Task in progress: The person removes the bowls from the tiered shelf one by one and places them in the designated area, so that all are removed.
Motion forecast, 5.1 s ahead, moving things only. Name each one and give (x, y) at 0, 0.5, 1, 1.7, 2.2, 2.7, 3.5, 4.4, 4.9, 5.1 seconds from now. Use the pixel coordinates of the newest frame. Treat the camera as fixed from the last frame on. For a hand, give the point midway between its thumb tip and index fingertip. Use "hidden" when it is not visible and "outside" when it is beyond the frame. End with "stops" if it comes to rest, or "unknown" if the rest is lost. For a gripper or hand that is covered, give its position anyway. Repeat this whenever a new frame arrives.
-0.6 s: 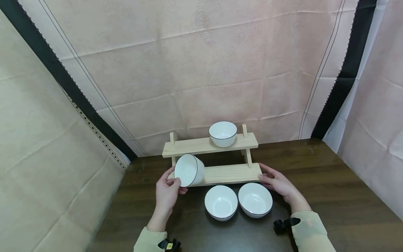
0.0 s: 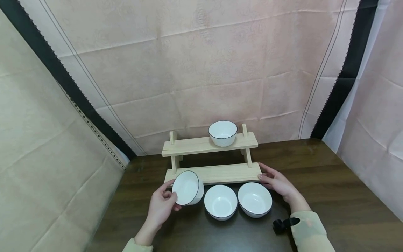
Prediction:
white bowl with dark rim: (188, 188) (184, 198) (185, 202) (188, 204) stops
left hand: (175, 187) (172, 193) (174, 195) (177, 196) (176, 196) (177, 196) (177, 196) (175, 195) (173, 192) (172, 190)

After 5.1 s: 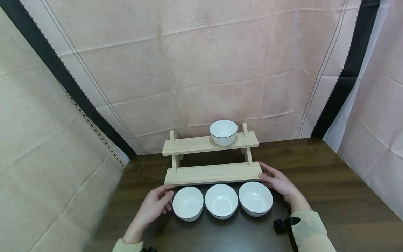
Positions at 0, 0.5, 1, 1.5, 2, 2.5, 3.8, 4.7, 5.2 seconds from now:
left hand: (173, 189) (179, 179) (196, 173) (209, 168) (210, 154) (207, 139) (212, 129) (211, 131) (210, 133)

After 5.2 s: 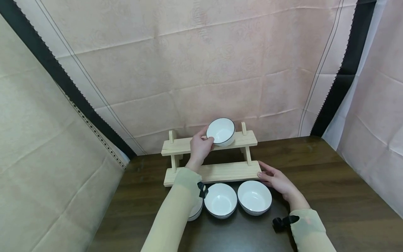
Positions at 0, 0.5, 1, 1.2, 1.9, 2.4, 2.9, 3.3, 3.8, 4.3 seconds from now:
white bowl with dark rim: (221, 132) (221, 133) (221, 133) (221, 133) (220, 134) (219, 136) (211, 146) (199, 163) (175, 177) (154, 185)
left hand: (208, 132) (208, 133) (210, 134) (209, 134) (208, 134) (205, 136) (196, 144) (185, 159) (161, 173) (140, 183)

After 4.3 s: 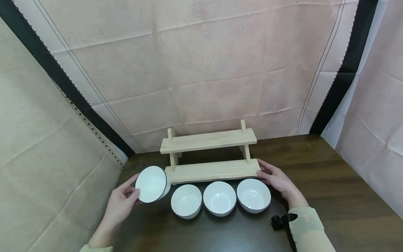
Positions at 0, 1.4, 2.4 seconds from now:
white bowl with dark rim: (153, 184) (152, 203) (155, 203)
left hand: (138, 182) (139, 200) (143, 199)

